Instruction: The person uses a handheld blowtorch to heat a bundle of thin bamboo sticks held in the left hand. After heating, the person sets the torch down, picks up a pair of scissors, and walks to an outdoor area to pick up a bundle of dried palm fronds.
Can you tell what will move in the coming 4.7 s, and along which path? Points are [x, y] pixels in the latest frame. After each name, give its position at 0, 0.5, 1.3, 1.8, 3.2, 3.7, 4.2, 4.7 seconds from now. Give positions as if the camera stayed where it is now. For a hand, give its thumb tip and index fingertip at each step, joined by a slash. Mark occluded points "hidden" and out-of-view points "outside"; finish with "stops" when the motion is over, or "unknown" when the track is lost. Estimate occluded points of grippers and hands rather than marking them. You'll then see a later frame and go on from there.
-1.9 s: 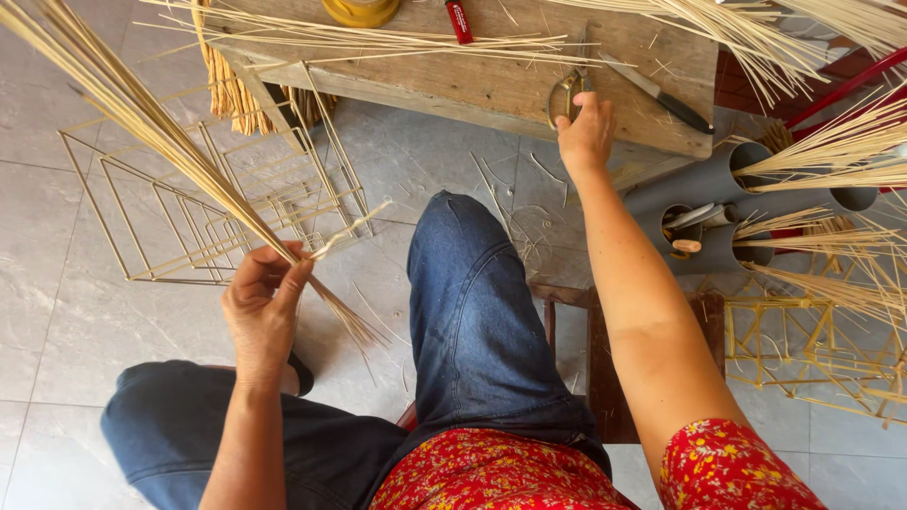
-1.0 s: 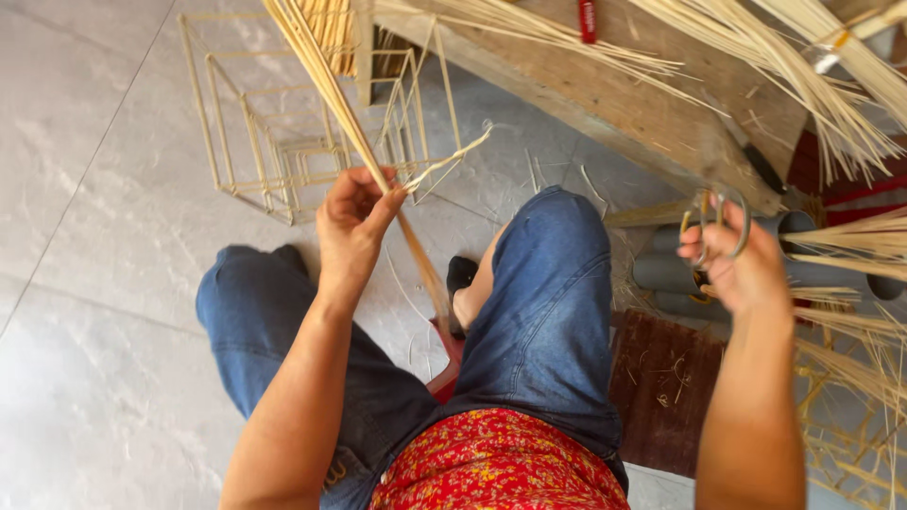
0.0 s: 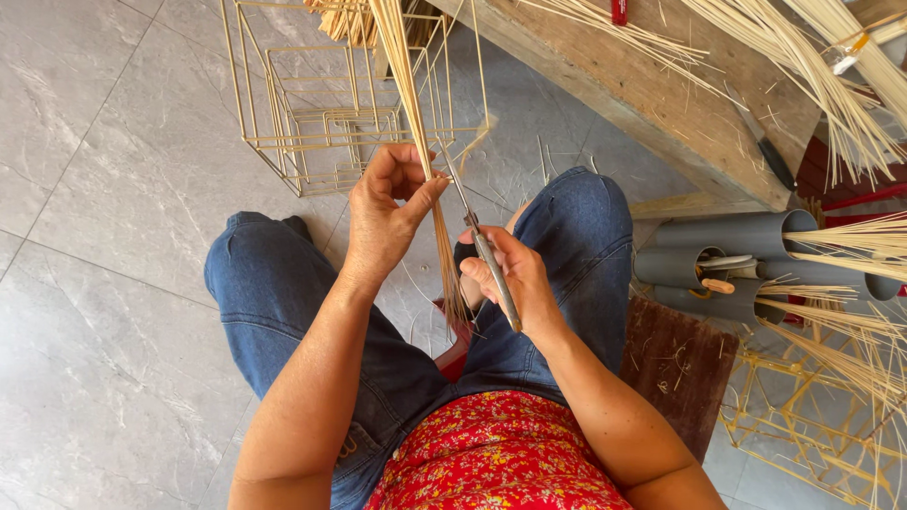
bundle of thin bamboo sticks: [412, 113] [413, 66] [627, 43] [820, 216] [890, 291] [834, 209] outside [839, 244]
metal scissors: [480, 244] [670, 201] [676, 92] stops
left hand: [442, 181]/[427, 160] [453, 175]/[458, 167] [524, 172]/[525, 160] [658, 237]/[663, 219] [726, 287]/[742, 246] [711, 260]/[694, 261] [685, 282]/[670, 276] [694, 285]/[686, 276]
right hand: [462, 267]/[463, 241] [657, 219]/[648, 189] [648, 138]/[656, 118] [787, 223]/[760, 205] [890, 286]/[882, 280] [737, 238]/[730, 230] [900, 254]/[897, 252] [811, 233]/[813, 232]

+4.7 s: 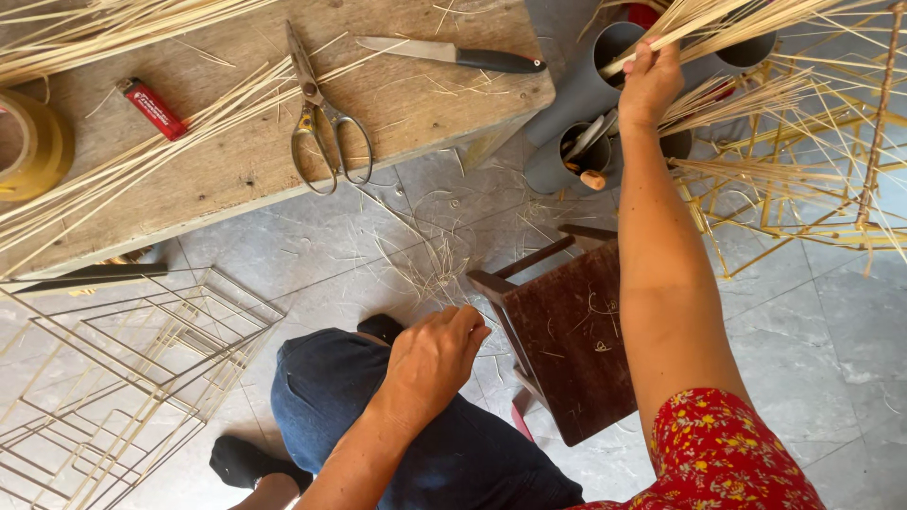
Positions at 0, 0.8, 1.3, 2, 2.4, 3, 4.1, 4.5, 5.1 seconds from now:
metal scissors: [320, 113] [320, 113] [320, 113] [312, 107] [322, 103] [375, 165] [251, 508] [256, 466] [214, 406]
left hand: [486, 331]/[470, 330] [488, 331]/[474, 328] [486, 330]/[474, 326] [398, 330]/[399, 318] [292, 352]/[309, 341] [307, 329]/[305, 311] outside/[245, 442] outside outside
right hand: [637, 43]/[639, 40] [642, 32]/[633, 35] [616, 79]/[626, 59] [311, 179]/[307, 139] [326, 158]/[327, 118] [360, 220]/[376, 157] outside/[250, 505] outside/[243, 506] [228, 454]/[186, 442]

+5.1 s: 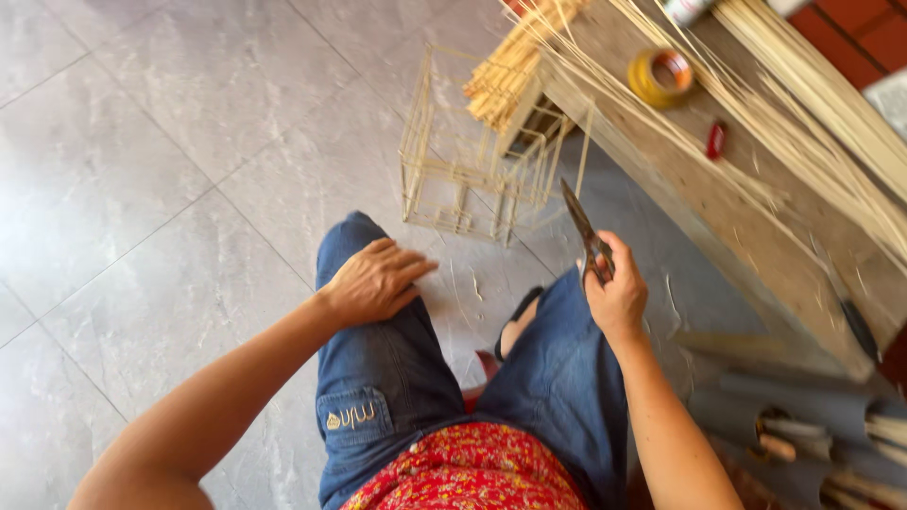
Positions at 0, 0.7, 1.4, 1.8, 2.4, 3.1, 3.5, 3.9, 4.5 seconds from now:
metal scissors: [588, 238] [597, 164] [572, 157] [516, 132] [460, 9] outside outside outside outside
pale bamboo box frame: [482, 149] [482, 149] [481, 159] [434, 144] [363, 92] outside outside outside outside
left hand: [418, 297]/[434, 265] [407, 207]/[414, 191] [414, 217]/[422, 209] [389, 249]/[388, 235] [354, 101]/[337, 129] outside outside outside outside
right hand: [584, 261]/[602, 234] [575, 197]/[603, 171] [549, 186]/[559, 176] [495, 159]/[508, 154] [456, 65]/[467, 39] outside outside outside outside/[490, 51]

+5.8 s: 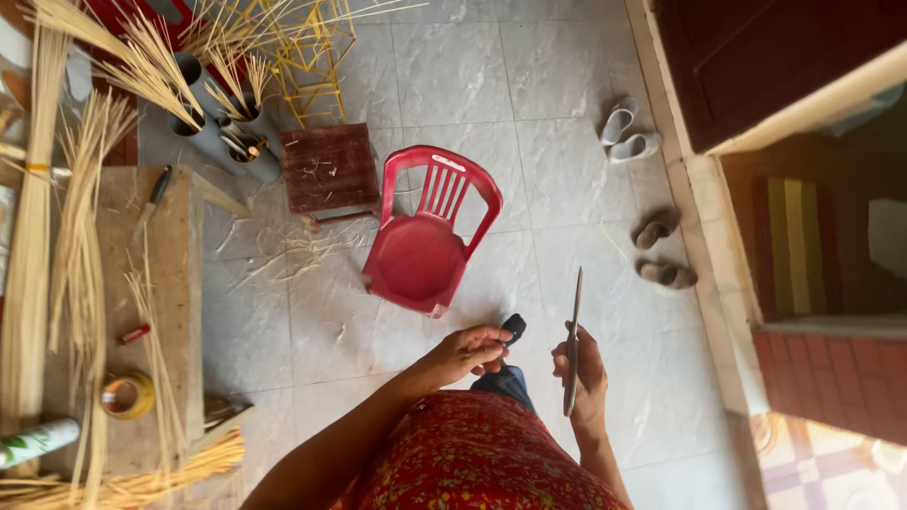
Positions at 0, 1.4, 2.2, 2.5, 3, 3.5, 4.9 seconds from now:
metal scissors: [572, 344] outside outside outside outside outside outside
left hand: [497, 349]/[507, 338] outside outside outside outside outside outside
right hand: [555, 354]/[568, 324] outside outside outside outside outside outside

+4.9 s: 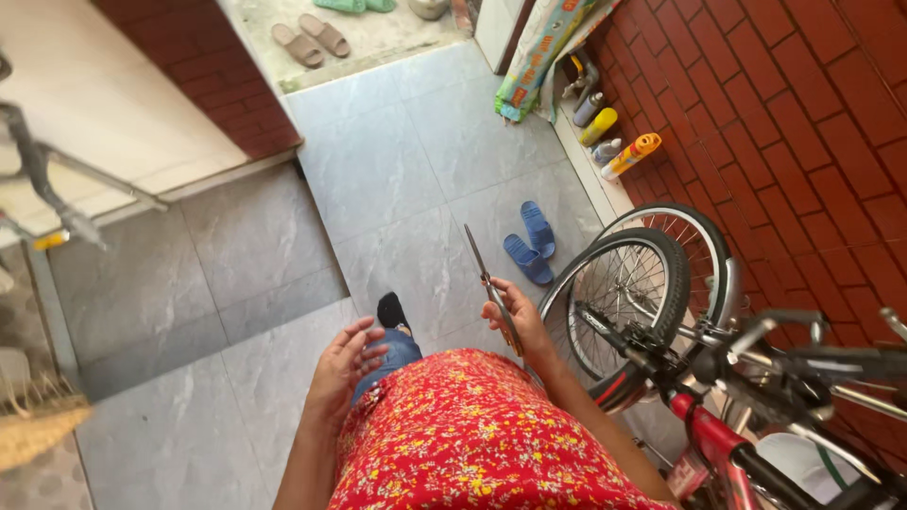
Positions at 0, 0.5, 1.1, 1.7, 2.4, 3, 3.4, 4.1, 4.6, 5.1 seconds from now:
metal scissors: [495, 295] [495, 166] outside outside outside outside outside outside outside outside
left hand: [361, 334]/[371, 322] [390, 146]/[403, 146] [367, 23]/[376, 29] outside outside outside outside outside outside outside
right hand: [489, 304]/[487, 279] [482, 164]/[485, 157] outside outside outside outside outside outside outside outside

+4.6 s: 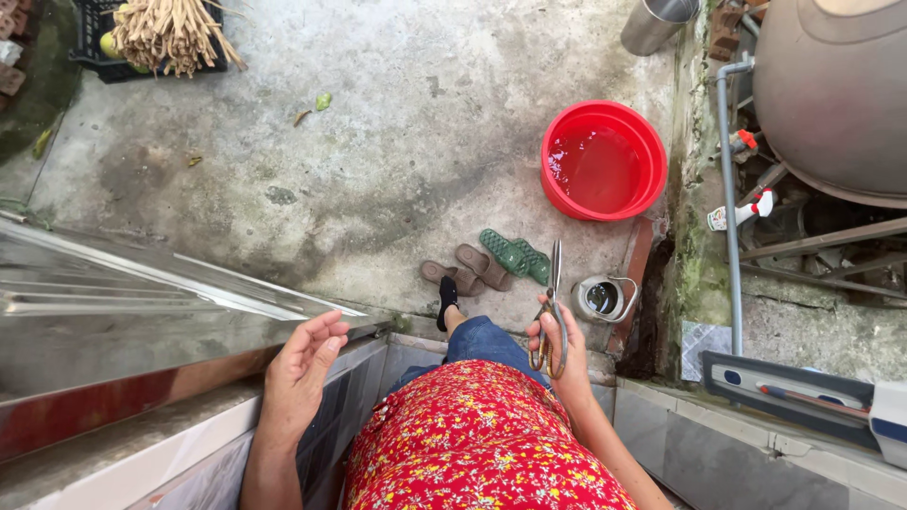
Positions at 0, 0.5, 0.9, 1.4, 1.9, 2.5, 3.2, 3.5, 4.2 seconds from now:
metal scissors: [553, 309] [553, 308] [562, 313] [572, 291] [651, 233] [692, 227] [714, 279] [707, 269] [658, 176]
left hand: [335, 342]/[335, 315] [327, 337]/[328, 311] [327, 345]/[325, 315] [347, 331]/[350, 300] [456, 234]/[458, 226] [545, 183]/[547, 180] [587, 184]/[591, 179] [592, 182]/[595, 179] [522, 157]/[527, 157]
right hand: [545, 315]/[540, 297] [547, 319]/[543, 299] [555, 317]/[551, 300] [566, 297]/[561, 280] [642, 233]/[639, 222] [690, 226]/[687, 219] [714, 272]/[714, 266] [703, 267]/[704, 260] [654, 173]/[655, 167]

